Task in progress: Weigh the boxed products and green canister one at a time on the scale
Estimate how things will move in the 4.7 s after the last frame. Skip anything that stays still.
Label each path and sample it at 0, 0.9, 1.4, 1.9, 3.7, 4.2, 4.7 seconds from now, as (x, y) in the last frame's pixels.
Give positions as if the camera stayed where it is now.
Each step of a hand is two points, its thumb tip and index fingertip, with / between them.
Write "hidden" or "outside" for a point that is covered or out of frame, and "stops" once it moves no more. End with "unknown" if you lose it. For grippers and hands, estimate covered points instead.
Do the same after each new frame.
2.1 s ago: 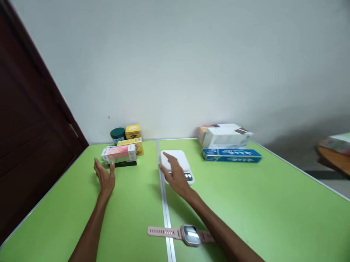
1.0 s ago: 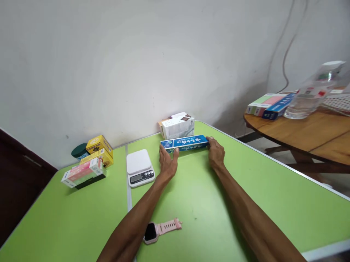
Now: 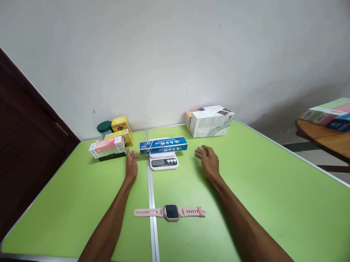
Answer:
long blue toothpaste box: (164, 146) (157, 144) (105, 140) (101, 141) stops
white box with brown squares: (212, 122) (212, 122) (212, 122) (212, 122) (162, 137) (161, 141) (161, 141)
left hand: (134, 152)/(129, 148) (140, 152)/(131, 146) (86, 147)/(83, 145) (96, 150)/(79, 148) (159, 145)/(150, 135) (139, 150)/(136, 147) (137, 154)/(134, 150)
right hand: (198, 147)/(198, 147) (174, 142)/(176, 135) unknown

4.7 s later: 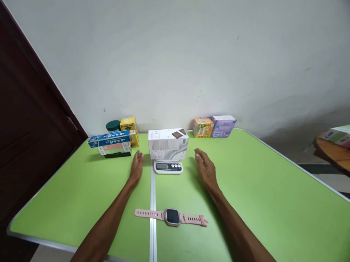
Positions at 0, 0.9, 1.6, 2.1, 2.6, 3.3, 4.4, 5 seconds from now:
white box with brown squares: (168, 145) (106, 157) (110, 153) stops
orange tissue pack: (203, 128) (203, 128) (203, 128) (203, 128) (201, 132) (160, 144) (161, 145) (141, 154)
left hand: (143, 154)/(140, 150) (102, 161)/(98, 157) (122, 156)/(99, 144) (207, 130)/(190, 121) (205, 135)/(197, 128) (163, 148)/(158, 137) (146, 152)/(141, 147) (144, 161)/(138, 149)
right hand: (196, 154)/(193, 149) (113, 160)/(118, 148) (165, 153)/(165, 144) (208, 133)/(214, 129) (206, 134)/(209, 132) (170, 147)/(167, 147) (184, 154)/(184, 148) (141, 154)/(144, 143)

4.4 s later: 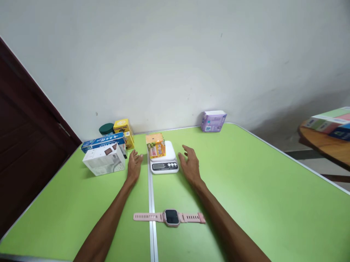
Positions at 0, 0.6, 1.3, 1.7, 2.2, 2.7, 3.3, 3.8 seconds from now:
orange tissue pack: (156, 146) (136, 157) (97, 176) stops
purple and white pack: (213, 122) (213, 122) (213, 122) (213, 122) (213, 122) (215, 120) (211, 134) (159, 143)
left hand: (142, 154)/(136, 150) (139, 164)/(133, 152) (98, 180)/(95, 170) (99, 176)/(76, 167) (218, 160)/(203, 146) (219, 134)/(202, 123) (215, 157)/(194, 134) (164, 162)/(151, 146)
right hand: (179, 153)/(179, 146) (136, 157)/(139, 145) (98, 177)/(101, 164) (130, 165)/(129, 154) (221, 139)/(224, 136) (227, 122)/(222, 120) (223, 144)/(216, 137) (167, 150)/(165, 144)

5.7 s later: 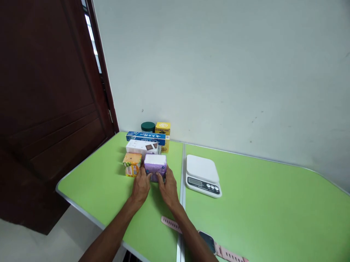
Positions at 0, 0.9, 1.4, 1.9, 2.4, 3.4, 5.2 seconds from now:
orange tissue pack: (132, 164) (132, 164) (133, 165) (125, 190) (204, 164) (209, 163) (265, 155)
left hand: (149, 174)/(147, 168) (122, 160)/(118, 158) (133, 173)/(129, 163) (126, 199)/(121, 186) (204, 174)/(194, 160) (194, 166)/(188, 158) (293, 172)/(251, 147)

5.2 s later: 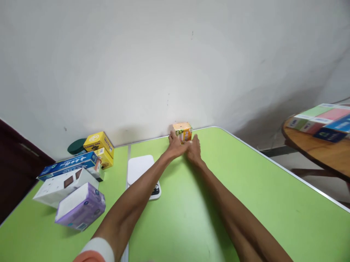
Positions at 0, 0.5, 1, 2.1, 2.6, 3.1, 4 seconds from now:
purple and white pack: (81, 207) (81, 207) (82, 205) (141, 163) (141, 163) (170, 155) (203, 127)
left hand: (196, 143)/(172, 130) (108, 238)/(73, 211) (80, 218)/(82, 202) (116, 177)/(117, 169) (123, 175)/(118, 161) (178, 163)/(164, 144) (198, 179)/(187, 159)
right hand: (183, 140)/(192, 136) (118, 193)/(118, 177) (86, 213)/(92, 185) (165, 168)/(170, 160) (143, 174)/(159, 155) (161, 165)/(187, 149) (195, 136)/(211, 132)

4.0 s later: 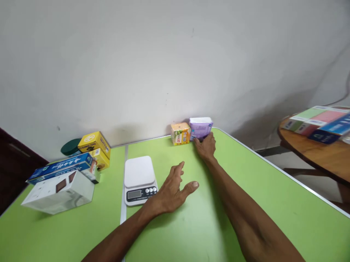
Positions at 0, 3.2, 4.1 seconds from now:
white box with brown squares: (59, 193) (125, 167) (201, 146)
left hand: (198, 182)/(186, 161) (114, 173)/(113, 159) (189, 157)/(178, 144)
right hand: (193, 137)/(209, 132) (140, 171)/(143, 160) (202, 152)/(214, 141)

